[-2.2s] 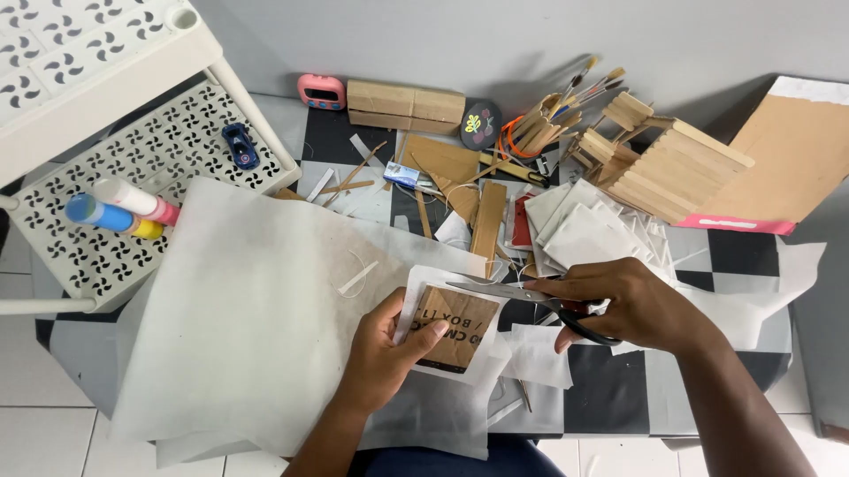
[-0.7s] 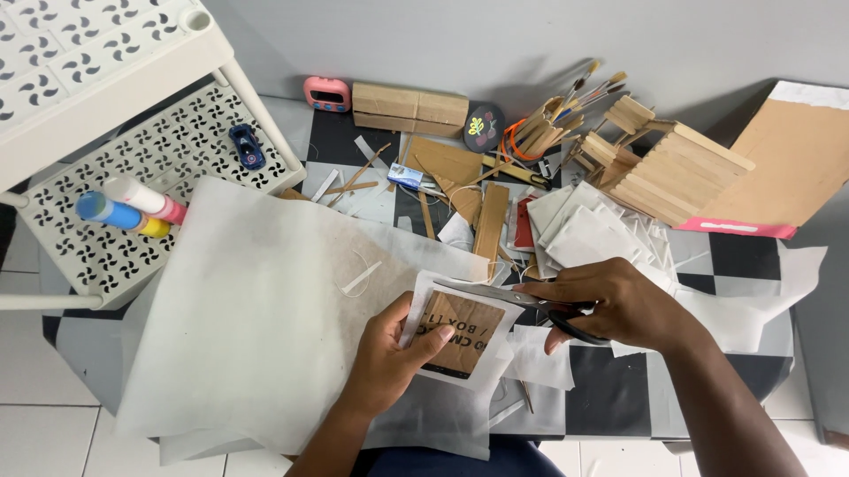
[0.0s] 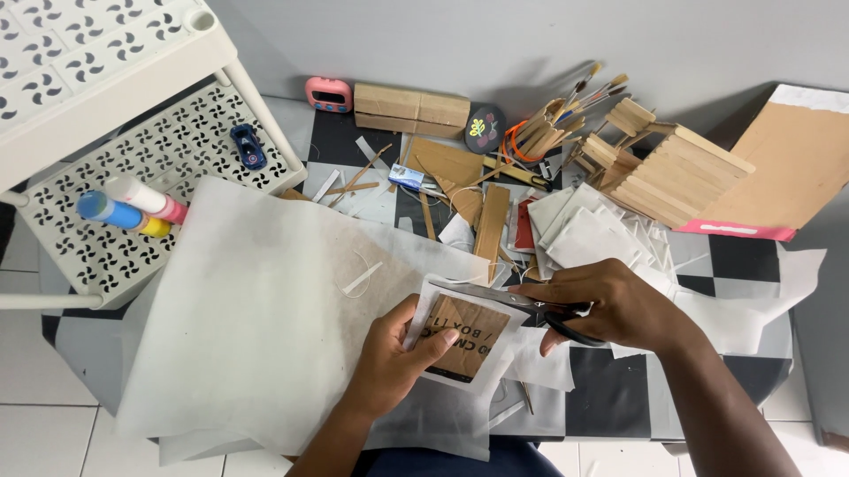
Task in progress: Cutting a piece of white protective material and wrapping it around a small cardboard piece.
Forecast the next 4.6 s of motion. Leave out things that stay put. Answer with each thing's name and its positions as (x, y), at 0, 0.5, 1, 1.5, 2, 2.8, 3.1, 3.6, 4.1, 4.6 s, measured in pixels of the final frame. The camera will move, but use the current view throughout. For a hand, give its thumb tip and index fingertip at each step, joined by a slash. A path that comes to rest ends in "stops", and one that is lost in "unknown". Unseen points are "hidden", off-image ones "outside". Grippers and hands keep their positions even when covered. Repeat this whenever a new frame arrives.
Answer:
black-handled scissors: (523, 303) (514, 305) (500, 249) (487, 258) stops
small printed cardboard square: (462, 339) (469, 344) (422, 307) (407, 299) (406, 295) (428, 304) (430, 312) (433, 332) (436, 341) (435, 308)
small white protective sheet square: (460, 335) (467, 342) (425, 306) (407, 297) (406, 294) (427, 302) (428, 311) (430, 329) (433, 339) (433, 305)
left hand: (453, 333)/(456, 317) (460, 338)/(456, 333) (413, 300)/(410, 284) (396, 292)/(389, 270) (396, 291)/(391, 273) (426, 307)/(415, 275) (416, 320)/(410, 284) (423, 339)/(418, 308) (424, 349)/(420, 322) (426, 318)/(419, 289)
right hand: (538, 333)/(512, 293) (532, 346)/(506, 294) (502, 290)/(512, 257) (500, 291)/(506, 263) (498, 291)/(510, 278) (458, 307)/(465, 301) (462, 316)/(467, 308) (464, 336)/(468, 323) (468, 346)/(478, 325) (454, 326)/(467, 299)

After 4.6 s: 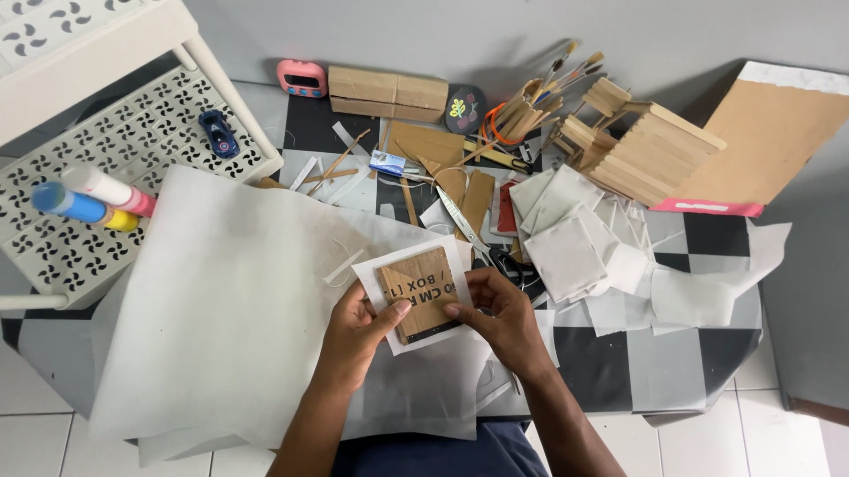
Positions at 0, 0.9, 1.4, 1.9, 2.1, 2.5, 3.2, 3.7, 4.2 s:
small printed cardboard square: (421, 294) (435, 316) (433, 321) (429, 322) (430, 325) (434, 333) hidden hidden hidden
small white protective sheet square: (418, 291) (431, 316) (432, 321) (429, 322) (430, 324) (430, 328) (427, 301) (430, 303) (389, 271)
left hand: (411, 304)/(404, 276) (419, 317)/(427, 294) (422, 316)/(428, 303) (418, 320)/(414, 327) (419, 324)/(405, 334) (422, 330)/(428, 317) (432, 326)/(438, 342) (439, 341)/(439, 342) (408, 310)/(416, 318)
right hand: (440, 312)/(452, 284) (459, 282)/(452, 277) (456, 289)/(448, 281) (450, 283)/(444, 275) (450, 292)/(443, 288) (450, 316)/(455, 308) (427, 339)/(448, 351) (434, 352)/(460, 364) (514, 315)/(520, 308)

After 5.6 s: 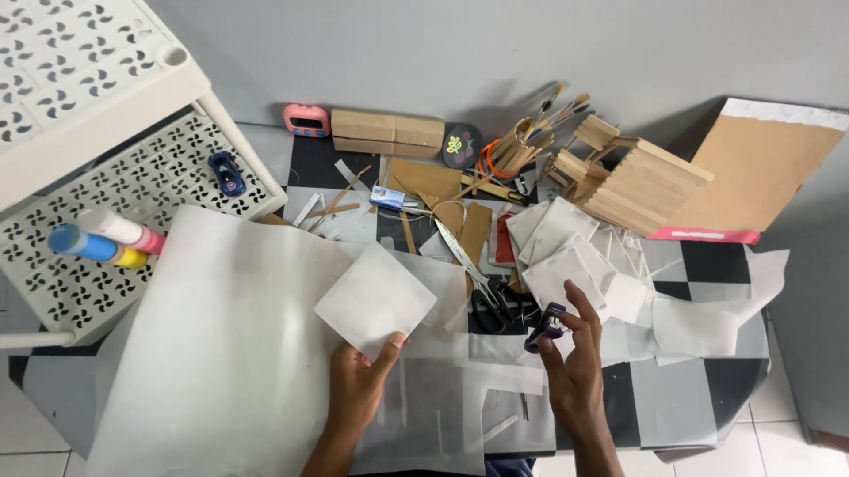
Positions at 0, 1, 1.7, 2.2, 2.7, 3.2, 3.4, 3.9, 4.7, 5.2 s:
small white protective sheet square: (375, 301) (396, 285) (400, 294) (409, 287) (409, 289) (407, 291) (403, 290) (413, 300) (412, 315) (421, 318)
small purple stapler: (545, 327) (436, 324) (435, 333) (434, 329) (433, 331) (433, 331) (434, 330) (470, 332) (472, 336) (485, 327)
left hand: (399, 338)/(403, 335) (419, 323)/(425, 340) (417, 331)/(422, 327) (414, 327)/(413, 329) (415, 328)/(416, 323) (415, 329)/(410, 315) (415, 327)/(411, 314) (420, 343)/(420, 319) (399, 325)/(399, 328) (376, 319)/(378, 329)
right hand: (544, 339)/(549, 317) (440, 327)/(434, 322) (436, 343)/(432, 327) (432, 337)/(430, 326) (433, 337)/(433, 327) (434, 333)/(434, 329) (434, 332)/(430, 328) (440, 331)/(444, 335) (439, 331)/(446, 343) (463, 321)/(460, 323)

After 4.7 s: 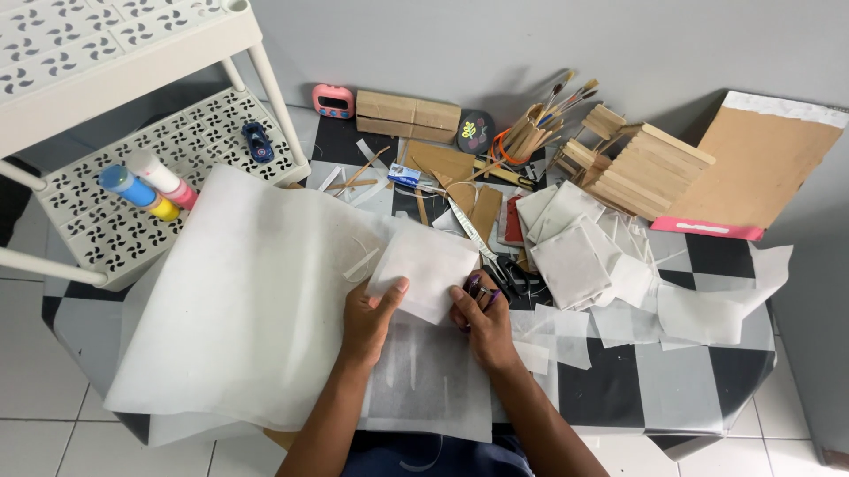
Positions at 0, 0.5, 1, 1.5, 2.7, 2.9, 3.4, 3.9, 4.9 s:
small white protective sheet square: (423, 270) (431, 280) (452, 255) (449, 244) (455, 304) (455, 305) (428, 242) (416, 247) (422, 254)
small purple stapler: (480, 293) (492, 290) (507, 288) (497, 274) (510, 295) (509, 296) (497, 276) (483, 275) (486, 280)
left hand: (411, 276)/(410, 283) (387, 281)/(388, 291) (419, 280)/(418, 287) (446, 288)/(444, 268) (411, 264)/(426, 265) (404, 262)/(427, 265) (440, 275)/(440, 273) (425, 263)/(425, 276) (427, 260)/(421, 245)
right hand: (448, 286)/(455, 301) (471, 282)/(468, 286) (477, 279)/(486, 278) (466, 267)/(476, 273) (489, 274)/(479, 272) (486, 276)/(478, 273) (463, 277)/(479, 279) (448, 273)/(459, 282) (457, 271)/(473, 291)

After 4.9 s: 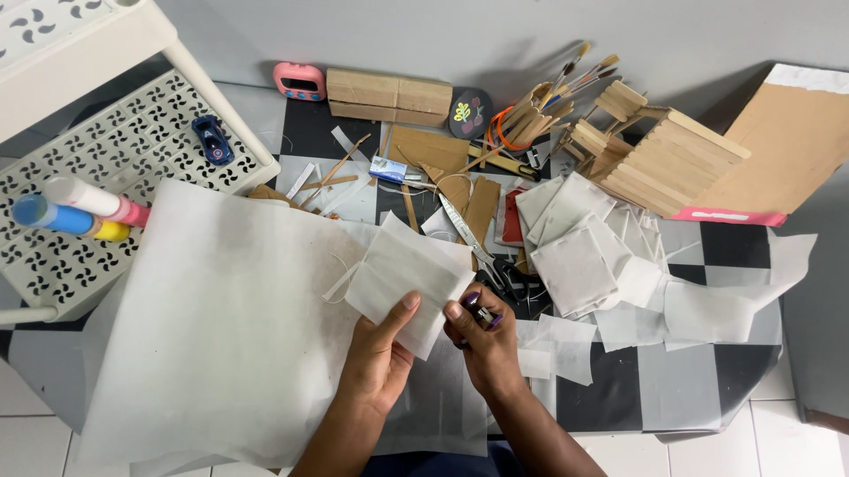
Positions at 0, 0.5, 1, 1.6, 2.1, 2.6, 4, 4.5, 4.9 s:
small white protective sheet square: (409, 284) (417, 288) (405, 286) (410, 273) (409, 267) (409, 258) (410, 267) (411, 269) (403, 263)
small purple stapler: (480, 313) (484, 304) (486, 318) (481, 307) (477, 305) (469, 304) (432, 308) stops
left hand: (413, 296)/(407, 267) (429, 303)/(423, 271) (428, 300)/(406, 265) (439, 301)/(434, 280) (433, 307)/(428, 290) (424, 302)/(415, 290) (421, 302)/(412, 289) (420, 304)/(411, 286) (413, 300)/(401, 278)
right hand: (448, 304)/(466, 324) (457, 301)/(463, 307) (456, 299)/(450, 306) (449, 291)/(454, 314) (441, 296)/(445, 309) (439, 293)/(450, 315) (429, 316)/(432, 299) (431, 309)/(435, 301) (429, 310)/(430, 295)

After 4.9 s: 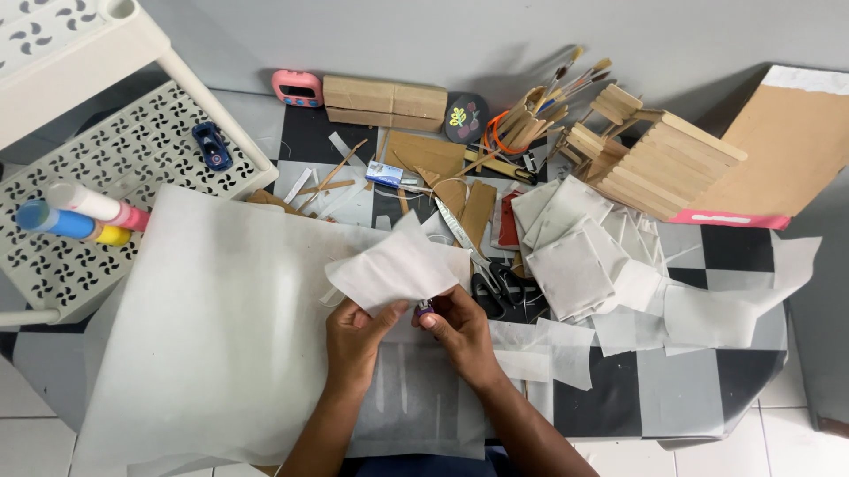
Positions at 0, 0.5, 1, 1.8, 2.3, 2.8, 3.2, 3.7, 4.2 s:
small printed cardboard square: hidden hidden hidden hidden (409, 317) (405, 284) (393, 273) (387, 273) (338, 260)
small white protective sheet square: (395, 268) (413, 280) (401, 290) (417, 298) (409, 318) (405, 283) (395, 272) (387, 273) (338, 260)
small purple stapler: (423, 311) (477, 298) (473, 296) (495, 303) (488, 308) (482, 301) (479, 300) (467, 304) (428, 321)
left hand: (405, 304)/(393, 283) (403, 307)/(397, 291) (410, 313)/(398, 305) (415, 320)/(406, 308) (376, 316)/(406, 313) (438, 331)/(419, 291) (416, 308)/(408, 289) (429, 306)/(406, 273) (382, 291)/(358, 262)
right hand: (421, 314)/(423, 299) (445, 297)/(457, 284) (444, 293)/(451, 284) (466, 294)/(484, 271) (459, 307)/(462, 301) (457, 287)/(471, 298) (449, 296)/(455, 292) (438, 297)/(445, 303) (398, 337)/(417, 287)

